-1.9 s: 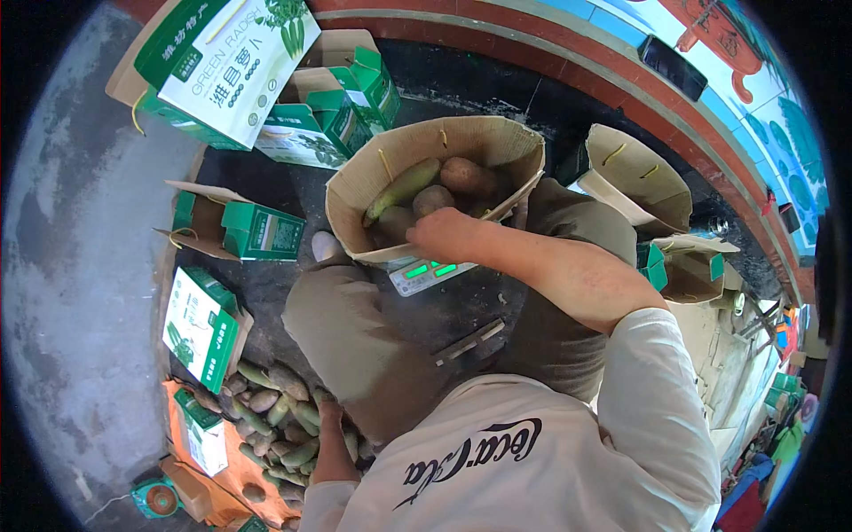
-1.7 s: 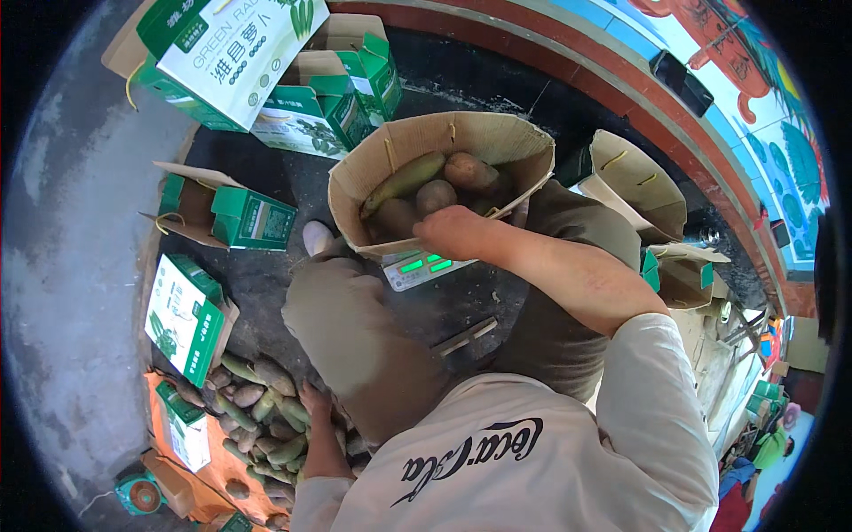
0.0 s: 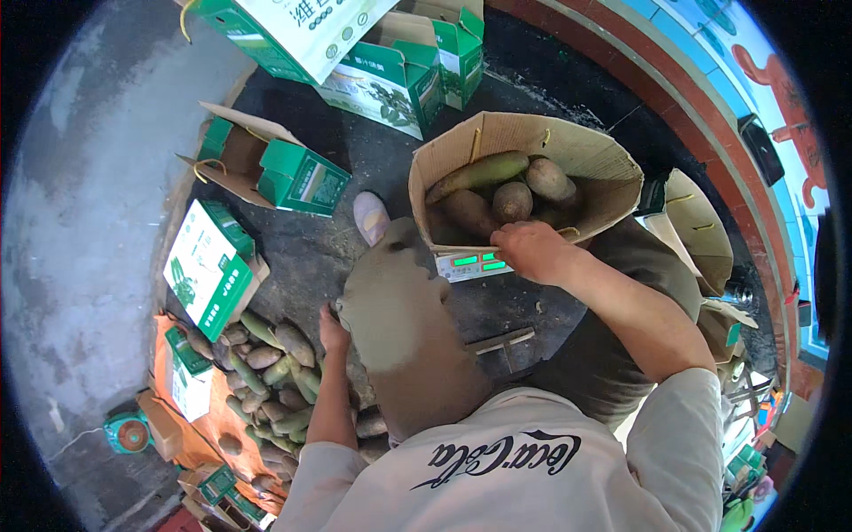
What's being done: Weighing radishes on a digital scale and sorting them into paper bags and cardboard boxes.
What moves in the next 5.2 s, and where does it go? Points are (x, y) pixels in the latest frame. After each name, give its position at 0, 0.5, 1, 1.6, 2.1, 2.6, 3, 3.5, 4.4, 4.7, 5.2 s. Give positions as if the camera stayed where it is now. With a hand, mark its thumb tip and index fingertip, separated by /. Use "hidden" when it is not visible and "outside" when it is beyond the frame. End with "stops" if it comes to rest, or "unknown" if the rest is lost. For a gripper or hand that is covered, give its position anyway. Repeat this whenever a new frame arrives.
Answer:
stubby brown radish: (338, 311) (299, 158) (445, 183) stops
long green radish: (329, 378) (329, 378) (329, 378) (329, 378) (329, 378) (329, 378) (329, 378) (329, 378) (332, 380) (330, 346) (384, 185)
left hand: (349, 317)/(333, 305) (337, 196)/(285, 143) (354, 206)/(334, 168) (306, 248)/(280, 222) (296, 259)/(265, 234) (316, 248)/(288, 219) (341, 239)/(311, 208) (297, 311)/(277, 298) (355, 395)/(342, 396) (328, 367)/(330, 364) (325, 238)/(319, 199)
right hand: (503, 255)/(506, 248) (499, 244)/(496, 239) (504, 240)/(499, 236) (537, 210)/(539, 204) (548, 216)/(550, 208) (621, 181)/(615, 167) (717, 242)/(713, 230) (710, 218)/(707, 204) (683, 214)/(682, 204) (668, 216)/(668, 205) (667, 221)/(666, 212)

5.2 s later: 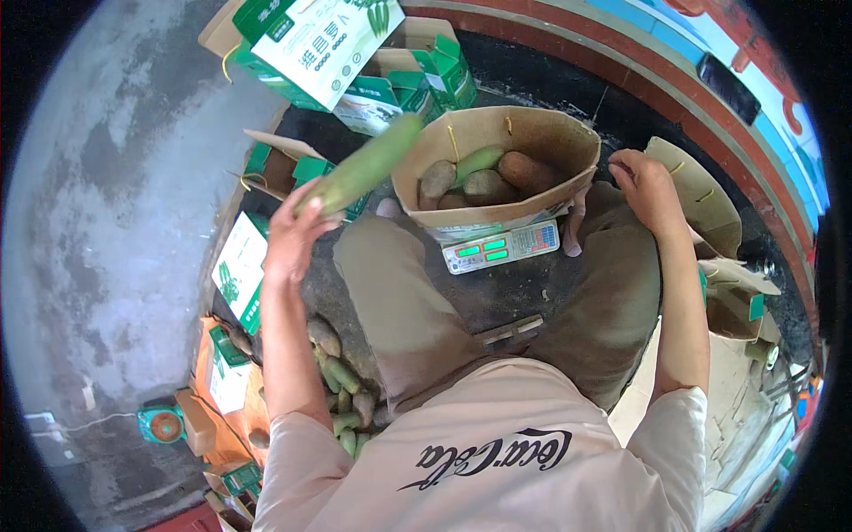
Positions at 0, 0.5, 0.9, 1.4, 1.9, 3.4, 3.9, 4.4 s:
cardboard box with green flaps: (736, 301) (736, 301) (736, 301) (736, 301) (721, 305) (712, 292) stops
long green radish: (362, 166) (486, 210) stops
left hand: (325, 203)/(326, 184) (342, 198)/(336, 180) (337, 203)/(325, 186) (349, 206)/(328, 181) (346, 210)/(327, 186) (350, 203)/(340, 183) (355, 203)/(348, 186) (357, 216)/(351, 195)
right hand: (621, 170)/(620, 163) (627, 171)/(626, 168) (621, 167)/(621, 160) (641, 144)/(638, 137) (667, 270)/(677, 254) (674, 275)/(683, 262) (676, 248)/(682, 235) (628, 191)/(629, 176)

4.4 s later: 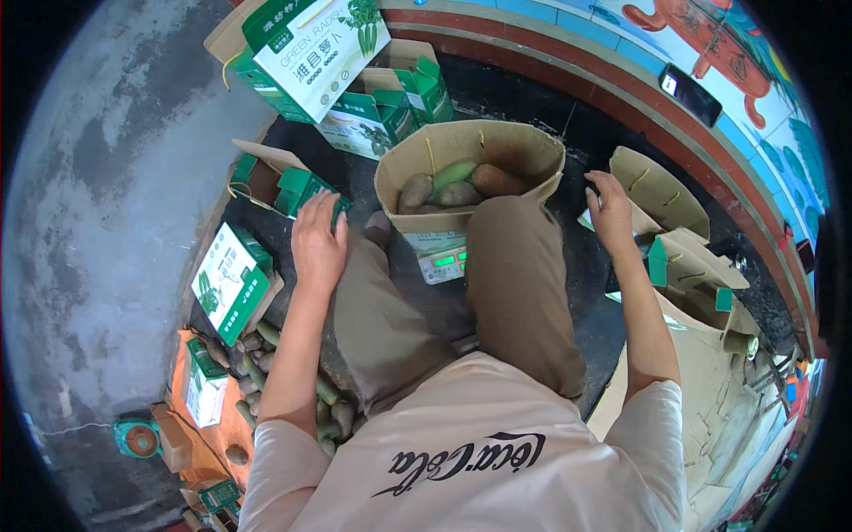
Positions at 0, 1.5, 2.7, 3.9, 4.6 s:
open cardboard box with flaps folded in: (469, 173) (469, 173) (463, 171) (553, 213) (629, 424)
stubby brown radish: (415, 190) (423, 206) (435, 210) (435, 210) hidden
left hand: (341, 216)/(336, 196) (328, 245)/(324, 225) (267, 330)/(244, 317) (450, 194)/(455, 194) (631, 375)/(633, 370)
right hand: (593, 193)/(594, 179) (431, 192)/(427, 187) (510, 139)/(511, 123) (601, 229)/(609, 229) (678, 450)/(681, 450)

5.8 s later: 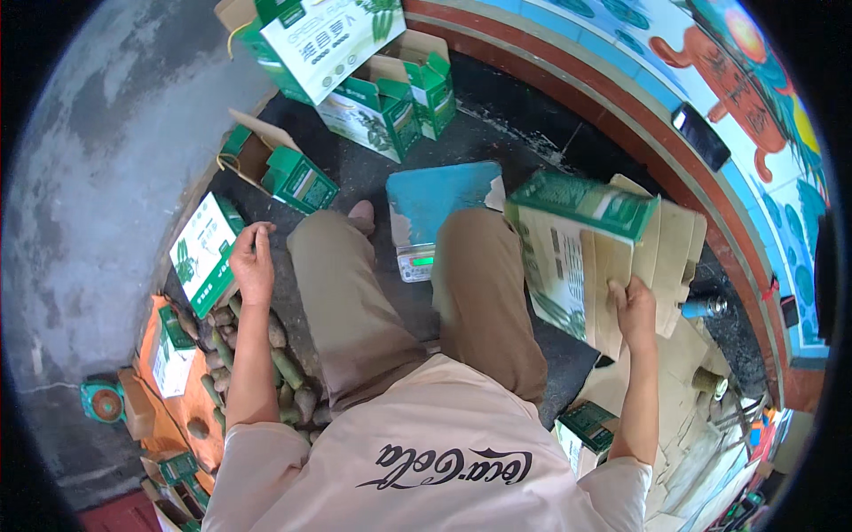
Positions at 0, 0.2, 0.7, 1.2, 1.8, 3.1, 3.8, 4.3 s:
cardboard box with green flaps: (592, 259) (539, 188) (454, 164) (456, 176) stops
muddy brown radish: hidden hidden hidden hidden (351, 288) (312, 285) (387, 175) hidden
left hand: (264, 230)/(269, 229) (270, 260)/(272, 259) (308, 317)/(306, 314) (338, 344)/(334, 344) (353, 364)/(339, 356) (320, 276)/(330, 279) (381, 186)/(377, 184) (417, 186)/(411, 166)
right hand: (615, 288)/(623, 283) (572, 218)/(582, 210) (444, 196)/(445, 193) (496, 206)/(496, 202) (499, 214)/(497, 209) (469, 228)/(468, 214) (457, 228)/(454, 225) (460, 225)/(459, 225)

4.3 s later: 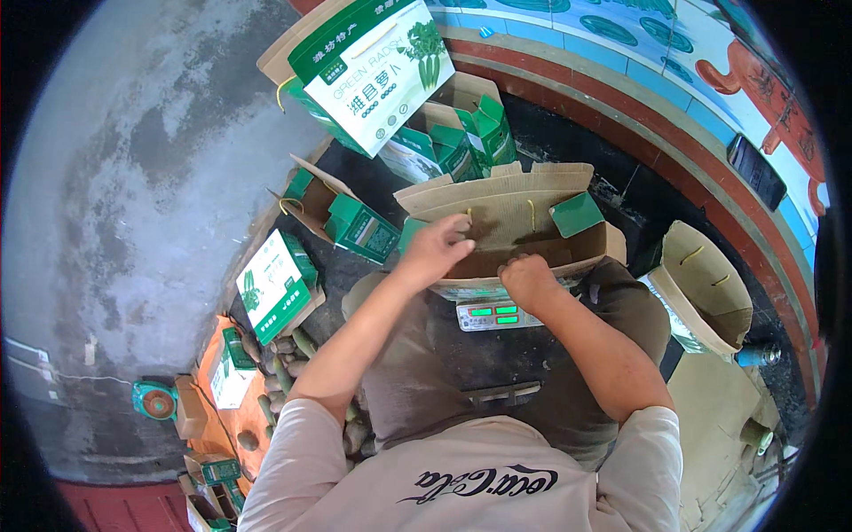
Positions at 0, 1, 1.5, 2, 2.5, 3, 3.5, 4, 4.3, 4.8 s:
muddy brown radish: hidden hidden hidden hidden hidden hidden (397, 458) (382, 415) (336, 356) (396, 244)
muddy brown radish: hidden hidden hidden hidden hidden (406, 438) (396, 386) hidden hidden hidden
left hand: (467, 246)/(463, 224) (405, 445)/(399, 432) (412, 456)/(405, 444) (408, 455)/(402, 445) (422, 453)/(423, 447) (391, 429)/(383, 423) (386, 393)/(371, 384) (386, 407)/(375, 399) (352, 368)/(340, 360) (375, 273)/(361, 236)

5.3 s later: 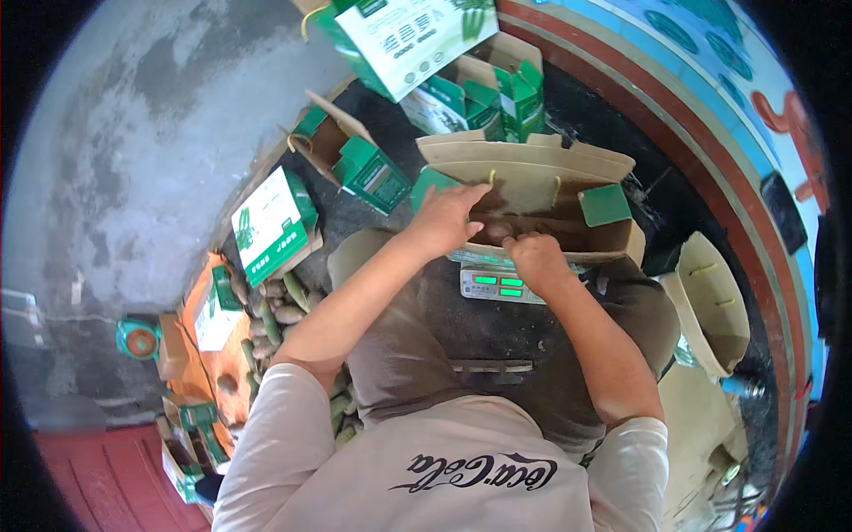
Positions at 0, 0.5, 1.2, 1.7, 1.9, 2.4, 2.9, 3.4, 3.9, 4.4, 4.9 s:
muddy brown radish: hidden (366, 335) (373, 336) (374, 338) (374, 341) (375, 344) (384, 335) (312, 261) (451, 174) hidden hidden
left hand: (477, 226)/(483, 191) (344, 284)/(337, 274) (397, 351)/(399, 330) (401, 347)/(404, 333) (398, 348)/(399, 331) (401, 346)/(403, 332) (401, 346)/(391, 327) (335, 272)/(302, 259) (462, 196)/(428, 130) (350, 268)/(342, 254) (415, 391)/(410, 372)
right hand: (519, 256)/(516, 251) (530, 255)/(530, 251) (535, 253)/(531, 243) (543, 254)/(533, 243) (537, 253)/(529, 243) (540, 252)/(534, 243) (540, 253)/(532, 242) (525, 258)/(525, 255) (521, 261)/(518, 255) (530, 257)/(528, 254) (535, 259)/(533, 251)

